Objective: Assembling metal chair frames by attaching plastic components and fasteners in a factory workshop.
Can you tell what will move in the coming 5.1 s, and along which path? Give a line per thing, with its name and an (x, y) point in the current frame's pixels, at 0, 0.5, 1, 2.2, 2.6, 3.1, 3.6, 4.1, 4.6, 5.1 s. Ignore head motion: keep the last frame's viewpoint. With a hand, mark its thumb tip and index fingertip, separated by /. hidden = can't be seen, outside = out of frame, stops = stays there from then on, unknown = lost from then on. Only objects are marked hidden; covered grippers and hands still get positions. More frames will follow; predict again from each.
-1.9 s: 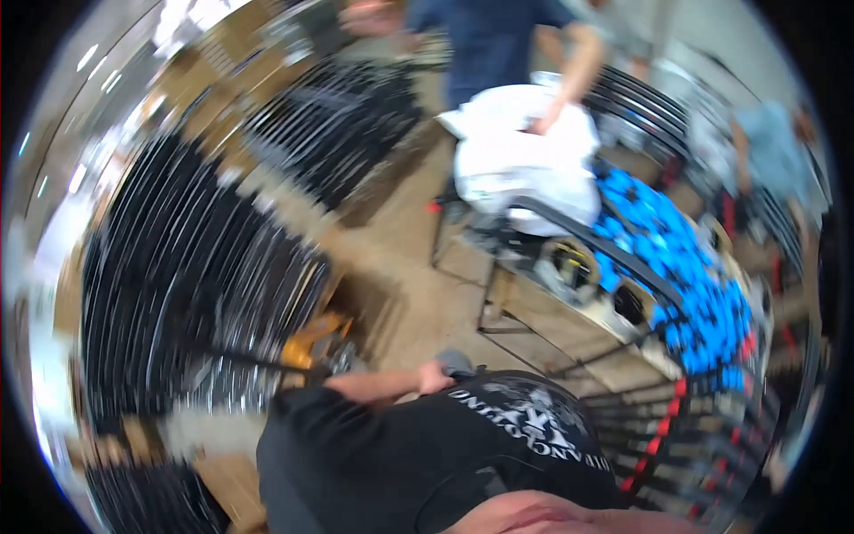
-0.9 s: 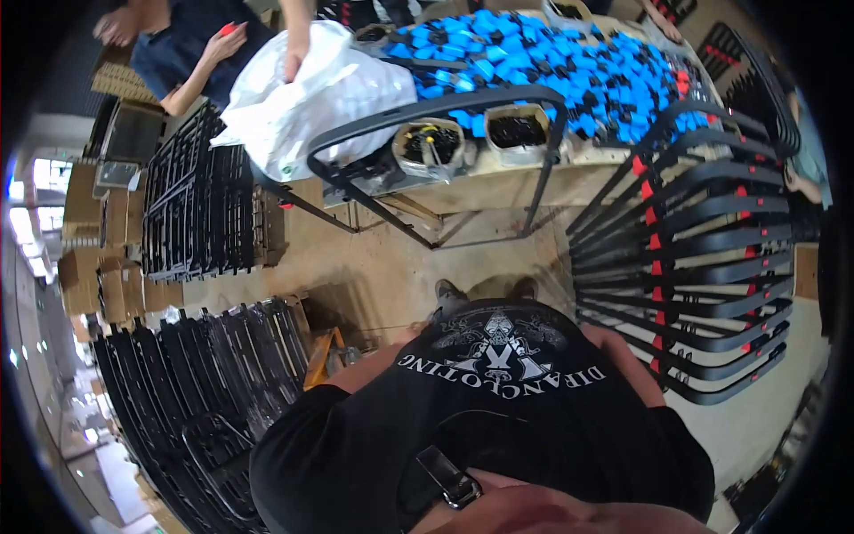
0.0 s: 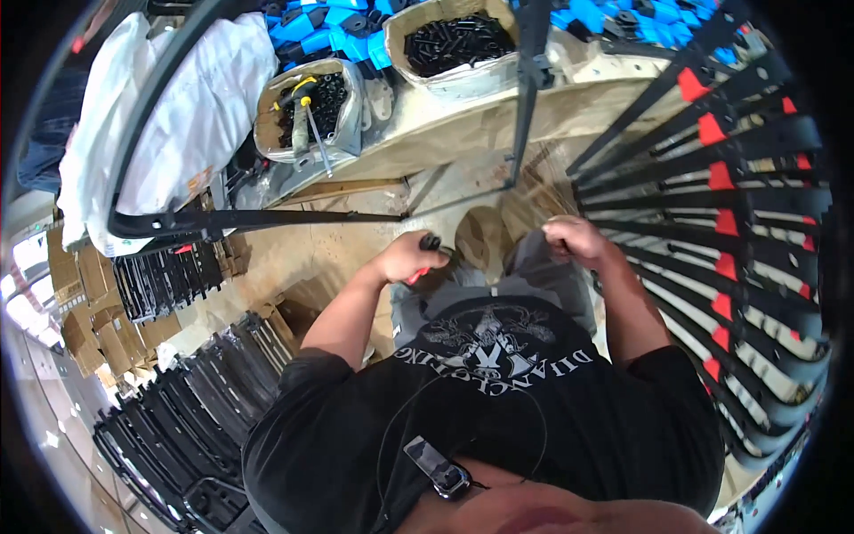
red and black plastic foot: (422, 260) (471, 218) (477, 206) (405, 114) stops
red and black plastic foot: hidden hidden hidden hidden hidden hidden hidden (475, 212) (492, 225) (525, 113)
handful of black bolts and nuts: hidden (494, 200) (500, 199) (520, 202) (510, 200) (502, 200) (506, 200) (529, 190) (537, 184) hidden
black bolt: hidden hidden hidden hidden hidden hidden (493, 186) (519, 175) (529, 171) (572, 123)
left hand: (440, 262)/(434, 261) (478, 198)/(480, 203) (490, 193)/(487, 193) (442, 157)/(420, 151) (503, 202)/(502, 179) (497, 215)/(498, 200) (489, 191)/(488, 187) (480, 189)/(480, 173) (503, 218)/(506, 209) (540, 128)/(528, 86)
right hand: (547, 232)/(555, 243) (488, 191)/(488, 197) (495, 190)/(488, 193) (523, 187)/(512, 193) (532, 165)/(493, 182) (522, 172)/(490, 184) (508, 179)/(500, 192) (530, 171)/(525, 181) (545, 168)/(540, 178) (587, 117)/(581, 132)

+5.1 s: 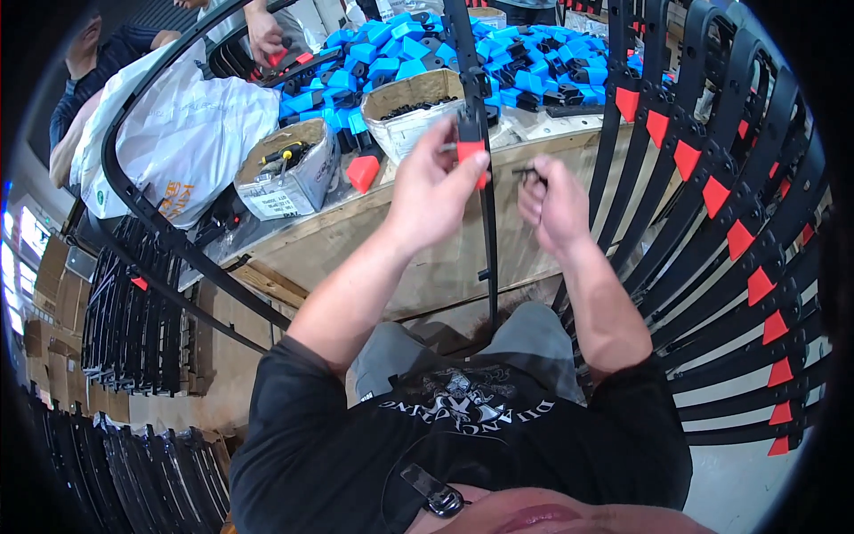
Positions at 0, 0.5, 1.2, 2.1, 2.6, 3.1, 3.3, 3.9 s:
red and black plastic foot: (471, 150) (498, 126) (486, 113) (478, 115) (483, 116) (489, 109) stops
black bolt: (524, 171) (518, 101) hidden hidden hidden (501, 77) hidden hidden
left hand: (487, 156)/(472, 127) (515, 135)/(485, 119) (496, 109)/(472, 109) (491, 109)/(469, 103) (490, 106)/(470, 100) (505, 113)/(476, 103) (496, 109)/(473, 104) (498, 108)/(476, 103)
right hand: (538, 160)/(536, 178) (527, 75)/(519, 94) (504, 62)/(503, 90) (463, 84)/(505, 104) (460, 78)/(508, 101) (496, 72)/(506, 100) (493, 66)/(521, 94) (494, 58)/(524, 95)

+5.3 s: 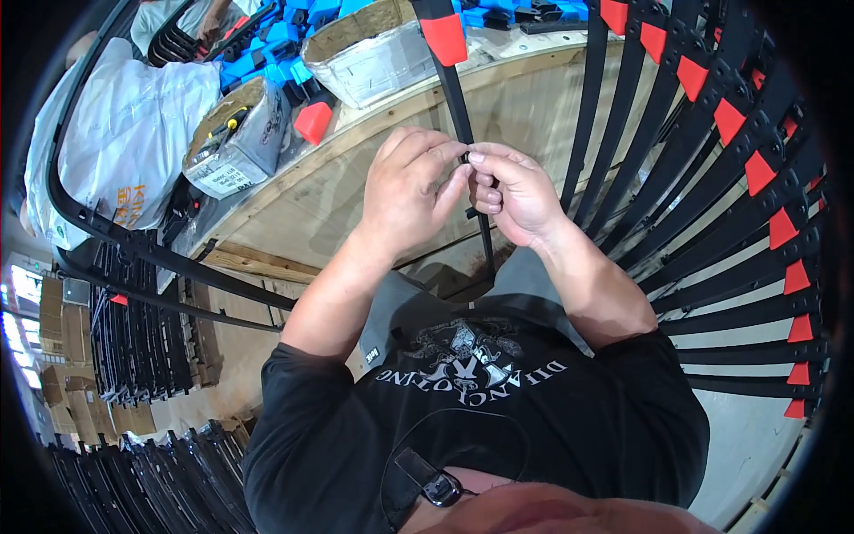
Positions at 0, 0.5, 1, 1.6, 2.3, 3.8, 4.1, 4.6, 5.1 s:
red and black plastic foot: (550, 227) (550, 227) (550, 227) (550, 227) (550, 227) (528, 227) (525, 215) (442, 283) (418, 275)
left hand: (461, 172)/(462, 152) outside/(397, 5) outside/(410, 19) outside/(396, 13) (416, 6)/(404, 1) (348, 130)/(347, 126) (367, 148)/(365, 137) (452, 244)/(471, 249) (431, 283)/(399, 237)
right hand: (478, 156)/(471, 159) (432, 31)/outside (432, 34)/outside (426, 38)/outside (429, 31)/outside (531, 231)/(533, 235) (523, 218)/(527, 222) (464, 282)/(451, 263) (424, 246)/(408, 264)

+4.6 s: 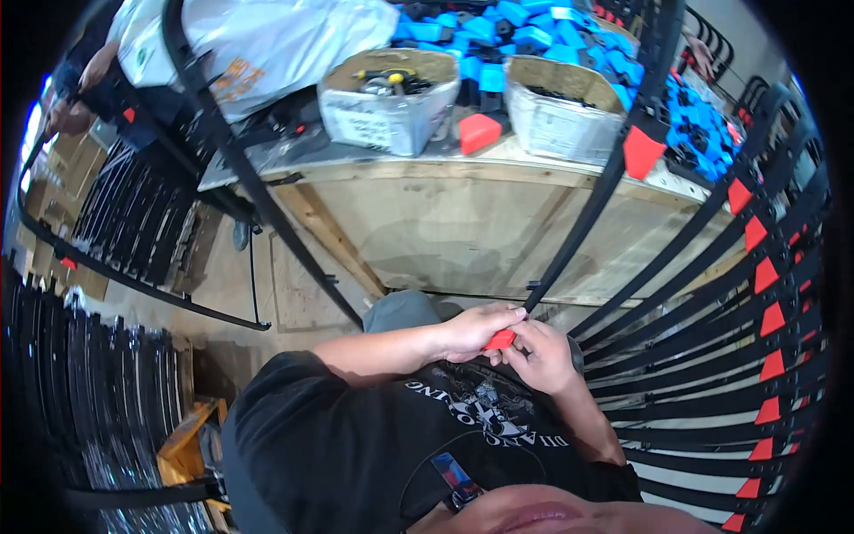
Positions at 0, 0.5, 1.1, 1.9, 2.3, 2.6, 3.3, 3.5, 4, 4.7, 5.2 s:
red and black plastic foot: (500, 340) (485, 322) (482, 293) (323, 218) (203, 166) (205, 161) (207, 151) (206, 151) (211, 150) (214, 148) (200, 163)
handful of black bolts and nuts: hidden hidden (461, 297) hidden hidden hidden hidden hidden hidden hidden (298, 204)
black bolt: hidden hidden hidden (229, 201) (202, 133) (201, 125) (208, 113) hidden hidden hidden hidden
left hand: (521, 309)/(528, 320) (485, 334)/(480, 280) (441, 288)/(442, 283) (238, 193)/(246, 193) (194, 136)/(195, 142) (192, 130)/(196, 128) (199, 119)/(209, 112) (195, 126)/(207, 121) (198, 146)/(195, 124) (204, 145)/(198, 125) (301, 217)/(297, 196)
right hand: (510, 346)/(511, 326) (488, 296)/(464, 304) (491, 265)/(446, 277) (333, 226)/(333, 229) (210, 182)/(216, 174) (206, 177)/(215, 170) (208, 168)/(213, 169) (208, 171)/(207, 174) (207, 171)/(216, 178) (214, 174)/(223, 182) (315, 132)/(270, 175)

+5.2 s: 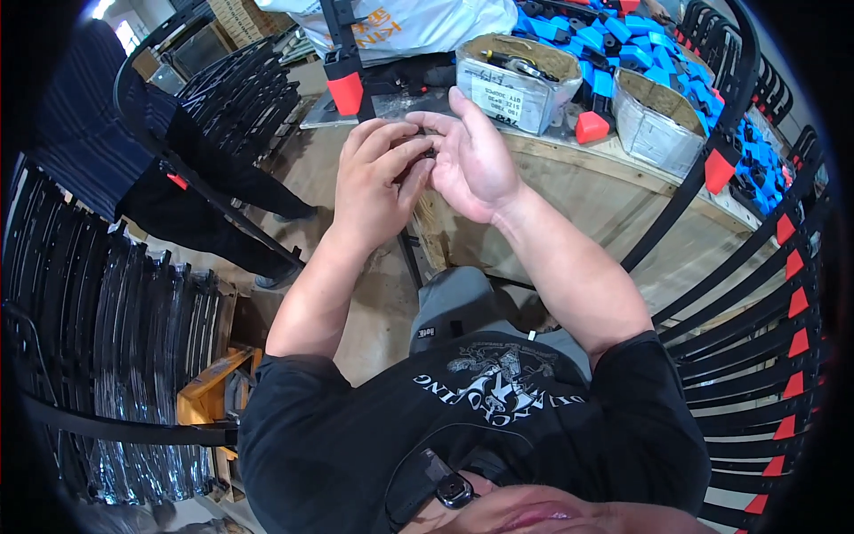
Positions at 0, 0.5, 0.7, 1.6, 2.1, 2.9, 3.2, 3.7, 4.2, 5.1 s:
red and black plastic foot: (344, 88) (344, 88) (344, 88) (338, 82) (333, 76) (326, 82) (331, 78) (345, 91) stops
yellow and black T-handle hex key: (518, 64) (518, 64) (518, 64) (518, 64) (518, 64) (518, 64) (518, 64) (518, 64) (530, 68) (630, 100)
metal ratchet wrench: hidden hidden hidden hidden (515, 65) (515, 65) (515, 65) (515, 65) (510, 69) (629, 128)
left hand: (427, 165)/(430, 143) (414, 159)/(410, 138) (381, 128)/(354, 96) (353, 83)/(324, 60) (348, 83)/(326, 60) (343, 85)/(319, 60) (352, 80)/(326, 59) (398, 73)/(347, 41) (536, 80)/(506, 75) (641, 141)/(632, 108)
right hand: (460, 90)/(406, 119) (432, 135)/(411, 145) (407, 117)/(397, 118) (353, 62)/(357, 56) (345, 59)/(362, 70) (342, 58)/(352, 65) (346, 55)/(356, 60) (419, 210)/(423, 203) (559, 312)/(554, 316) (653, 153)/(622, 169)

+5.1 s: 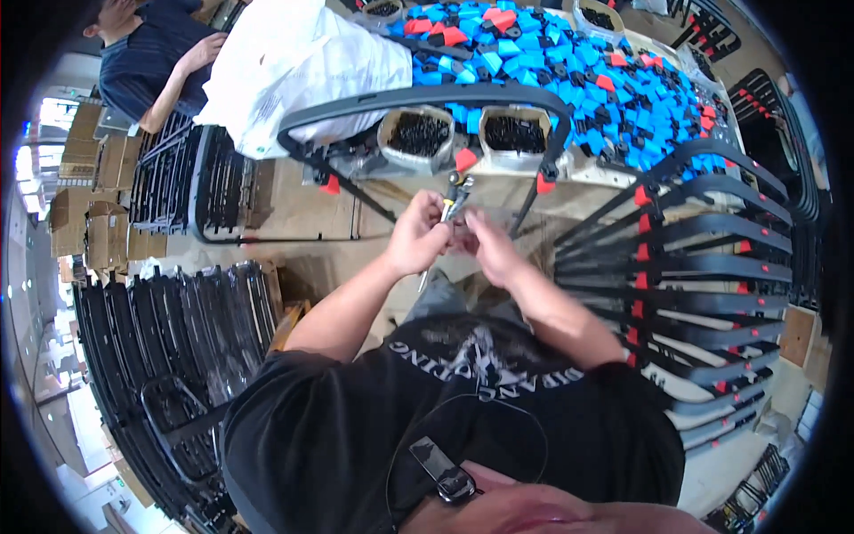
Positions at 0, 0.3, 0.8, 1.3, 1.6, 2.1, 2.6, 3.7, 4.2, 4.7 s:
yellow and black T-handle hex key: (454, 191) (444, 190) (327, 205) (322, 181) (319, 180) (318, 182) (320, 181) (317, 184) (313, 185) (321, 183)
metal ratchet wrench: (443, 220) (431, 212) (368, 225) (414, 235) (423, 232) (416, 244) (401, 227) (336, 222) (332, 222) hidden
left hand: (447, 227)/(447, 207) (418, 252)/(410, 229) (305, 215)/(314, 203) (316, 176)/(310, 177) (313, 173)/(308, 176) (312, 175)/(309, 178) (316, 176)/(318, 176) (326, 174)/(320, 180) stops
right hand: (468, 211)/(457, 217) (417, 220)/(420, 216) (352, 244)/(365, 238) (402, 244)/(413, 242) (414, 242)/(424, 244) (406, 255)/(417, 254) (390, 239)/(400, 238) (328, 204)/(332, 205) (320, 201)/(323, 208) (347, 209)/(354, 210)

